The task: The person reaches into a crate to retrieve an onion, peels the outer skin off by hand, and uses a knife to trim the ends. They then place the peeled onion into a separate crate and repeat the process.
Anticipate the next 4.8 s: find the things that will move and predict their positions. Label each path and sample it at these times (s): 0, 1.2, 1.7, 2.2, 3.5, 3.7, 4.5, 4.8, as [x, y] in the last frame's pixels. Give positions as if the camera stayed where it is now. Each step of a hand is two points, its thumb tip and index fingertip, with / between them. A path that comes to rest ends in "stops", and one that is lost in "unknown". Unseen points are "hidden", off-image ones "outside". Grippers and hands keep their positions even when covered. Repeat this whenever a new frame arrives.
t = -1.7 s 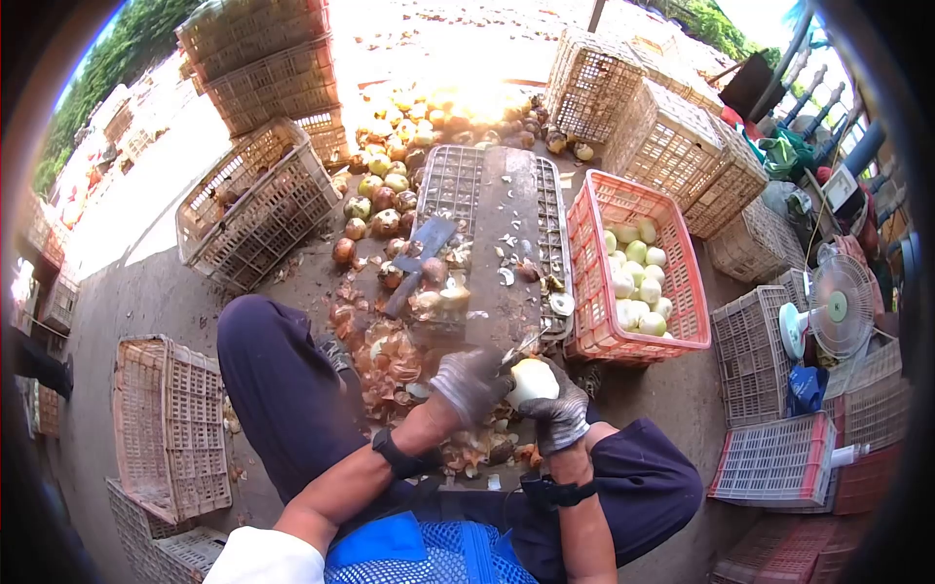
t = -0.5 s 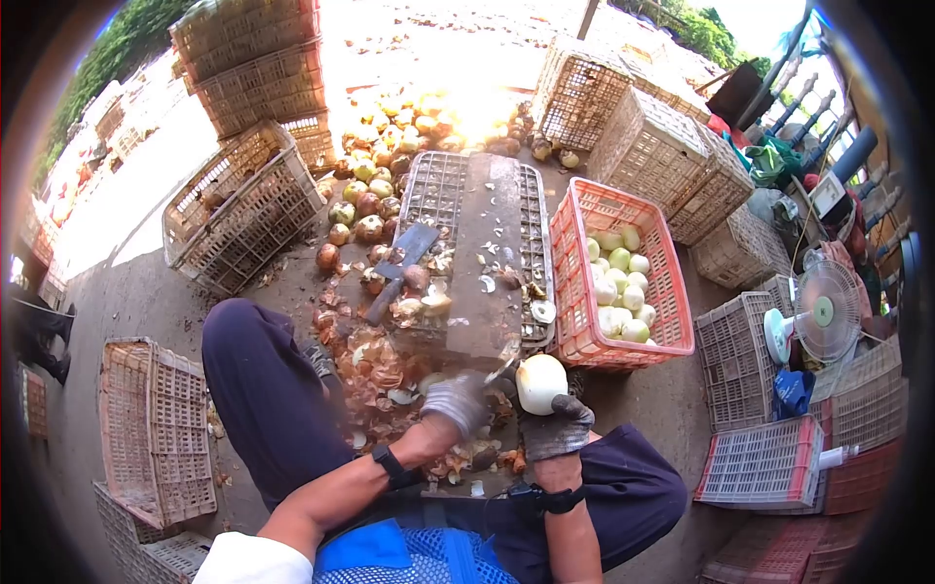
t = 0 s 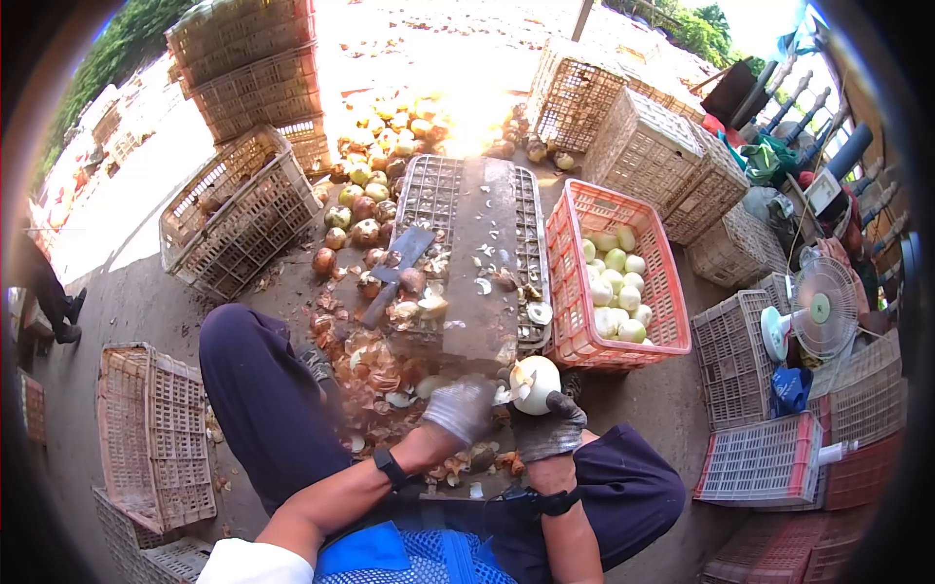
white peeled onion: [535, 384] [515, 399] [516, 398] [515, 401] [483, 419] [477, 424] [492, 424] [484, 421]
small curved knife: hidden [467, 322] [491, 344] hidden [478, 366] [476, 361] [464, 341] [439, 329]
left hand: [486, 407]/[486, 397] [470, 373]/[471, 358] [486, 392]/[478, 382] [473, 406]/[473, 395] [478, 415]/[480, 400] [475, 412]/[474, 395] [462, 407]/[467, 382] [443, 391]/[444, 375]
right hand: [551, 399]/[534, 379] [506, 421]/[515, 382] [506, 423]/[513, 380] [499, 439]/[513, 367] [462, 442]/[472, 382] [459, 450]/[468, 390] [478, 462]/[495, 387] [474, 462]/[486, 385]

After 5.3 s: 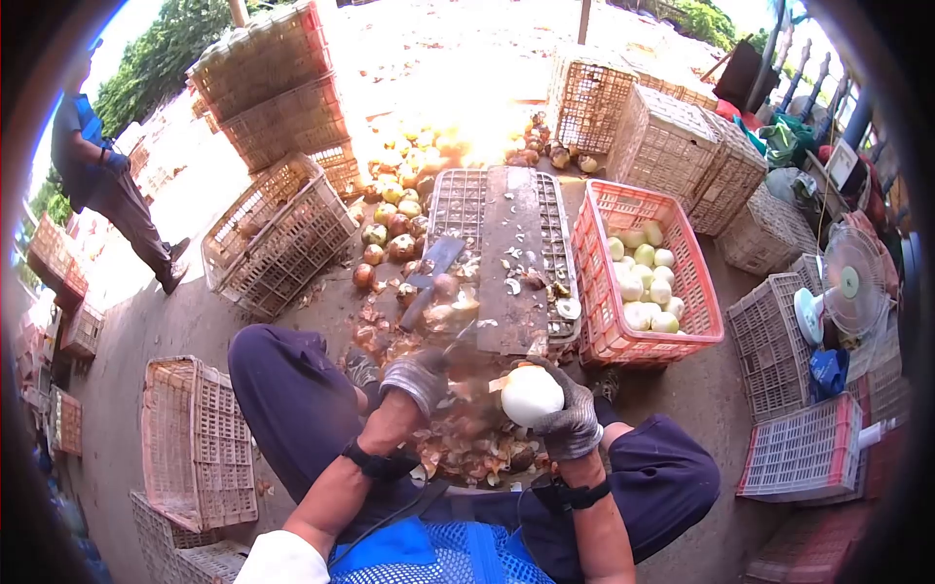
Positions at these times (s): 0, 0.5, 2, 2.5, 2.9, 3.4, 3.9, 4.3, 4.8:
white peeled onion: [530, 396] [538, 391] [524, 392] [527, 398] [530, 402] [532, 400] [526, 402] [515, 414] [505, 424]
small curved knife: [459, 337] hidden hidden hidden [494, 375] [492, 401] [494, 388] [480, 336] [484, 344]
left hand: [449, 374]/[445, 369] [500, 412]/[488, 396] [435, 364]/[428, 350] [476, 413]/[482, 399] [466, 391]/[467, 377] [475, 413]/[488, 385] [482, 408]/[479, 401] [488, 394]/[489, 377] [484, 410]/[487, 399]
right hand: [539, 433]/[528, 363] [533, 426]/[535, 362] [540, 410]/[516, 360] [526, 432]/[528, 367] [544, 427]/[525, 369] [512, 439]/[531, 354] [510, 435]/[536, 361] [502, 446]/[521, 374] [500, 452]/[506, 383]

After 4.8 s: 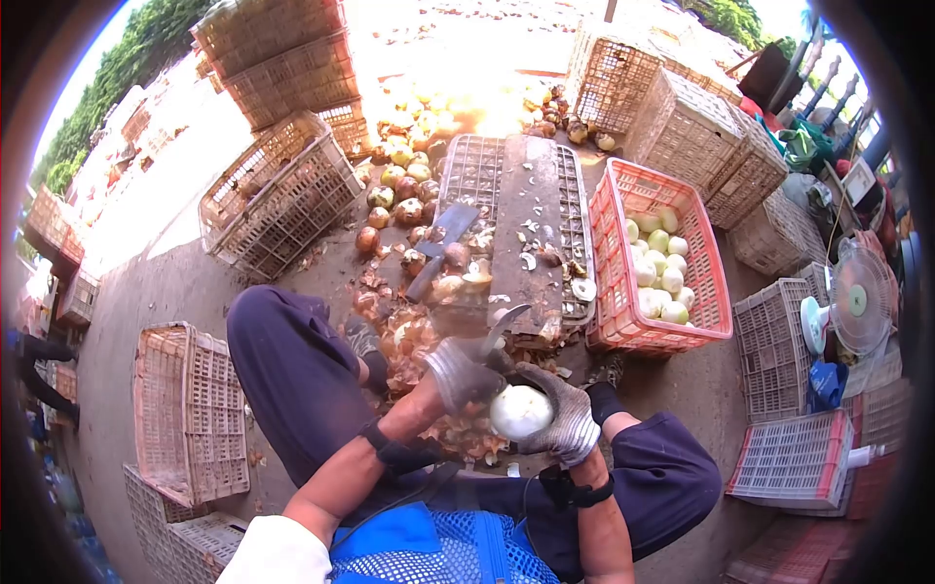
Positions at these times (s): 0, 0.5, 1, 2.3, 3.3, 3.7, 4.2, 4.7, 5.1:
white peeled onion: [520, 413] [539, 406] [524, 412] [566, 379] [554, 382] stops
small curved knife: [501, 324] [491, 308] [508, 329] [512, 367] hidden hidden hidden [525, 378] [523, 381]
left hand: [497, 395]/[501, 384] [498, 373]/[503, 352] [510, 377]/[511, 366] [495, 386]/[496, 374] [509, 413]/[510, 403] [518, 400]/[514, 390] [516, 388]/[512, 377] [514, 392]/[509, 380] [512, 396]/[505, 383]
right hand: [513, 442]/[523, 368] [539, 446]/[535, 370] [529, 447]/[519, 379] [550, 404]/[575, 348] [531, 406]/[567, 357] [527, 401]/[558, 358] [522, 404]/[542, 360] [529, 405]/[558, 355] [525, 408]/[551, 359]

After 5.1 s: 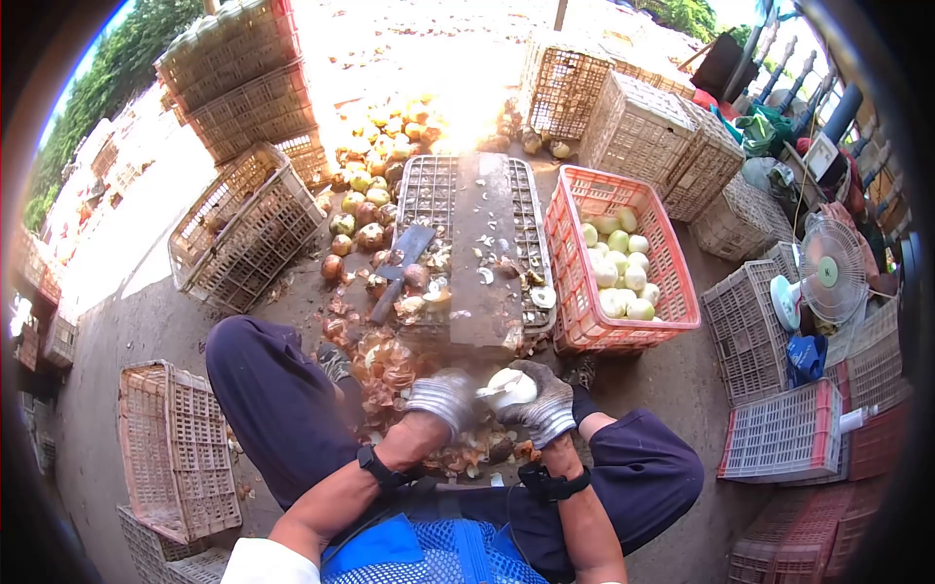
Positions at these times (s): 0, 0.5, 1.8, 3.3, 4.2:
white peeled onion: [511, 388] [511, 391] [616, 287] hidden hidden
small curved knife: [488, 391] [487, 392] [477, 358] [219, 191] hidden
left hand: [479, 407]/[471, 396] [482, 412]/[469, 395] [472, 411]/[472, 393] [219, 209]/[214, 211] [341, 268]/[334, 273]
right hand: [492, 417]/[513, 367] [493, 418]/[513, 370] [652, 282]/[623, 270] [460, 299]/[463, 293] [469, 312]/[476, 303]

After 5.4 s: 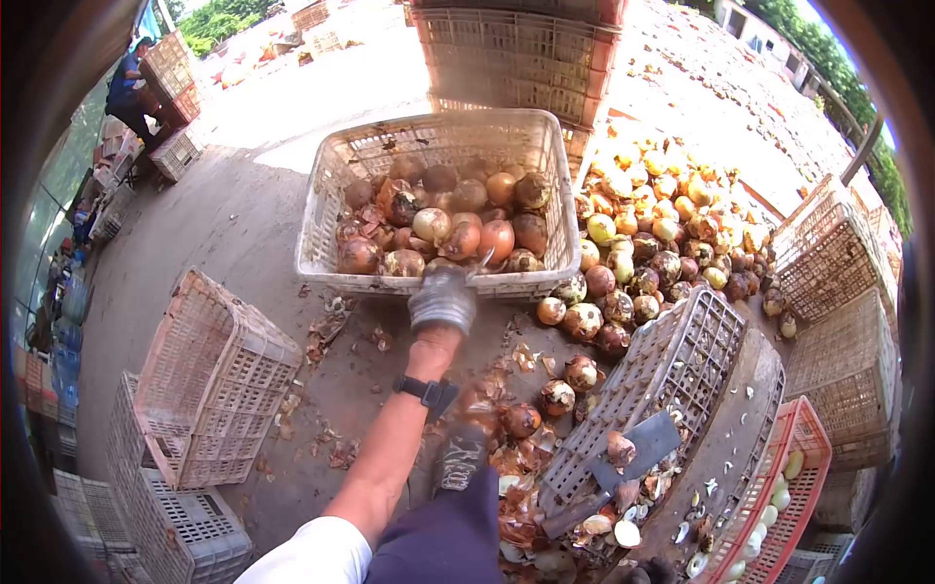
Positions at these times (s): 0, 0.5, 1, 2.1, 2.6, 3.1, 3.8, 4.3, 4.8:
small curved knife: [479, 264] [469, 324] [454, 407] [339, 520] [306, 469] [290, 456] [261, 431] outside hidden
beige crate of unpeeled onions: [437, 207] [434, 241] [438, 300] [449, 295] stops
left hand: [467, 289]/[459, 273] [472, 376]/[464, 347] [442, 414]/[445, 398] [355, 531]/[346, 530] [324, 495]/[317, 493] [321, 568]/[332, 572] [289, 448]/[295, 441] [587, 581]/[606, 494] unknown
right hand: [642, 568]/[654, 561] [632, 572]/[655, 559] [631, 571]/[656, 558] [639, 567]/[661, 554] [632, 577]/[653, 559] outside/[648, 581] unknown

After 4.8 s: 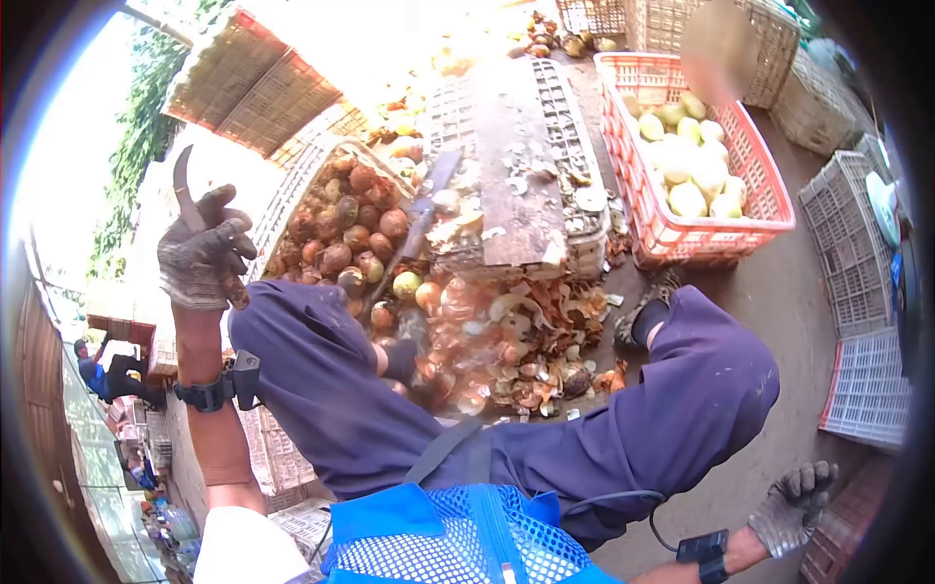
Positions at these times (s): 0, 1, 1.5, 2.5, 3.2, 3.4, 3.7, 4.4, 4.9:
small curved knife: [187, 201] [334, 401] [361, 421] hidden [414, 282] [409, 245] [458, 248] hidden hidden
brown unpeeled onion: hidden [370, 434] [385, 430] [424, 245] [476, 248] [474, 252] [483, 239] [515, 227] [510, 228]
left hand: [237, 219]/[231, 192] [350, 406]/[349, 414] [380, 416]/[387, 422] [423, 271]/[421, 247] [438, 308]/[435, 294] [419, 309]/[419, 280] [466, 306]/[462, 289] [455, 215]/[449, 211] [424, 216]/[419, 212]
right hand: [818, 497]/[833, 463] [242, 253]/[251, 231] [340, 304]/[347, 284] [441, 273]/[455, 239] [464, 278]/[485, 235] [490, 255]/[495, 219] [477, 249]/[505, 206] [513, 236]/[538, 203] [505, 237]/[535, 205]

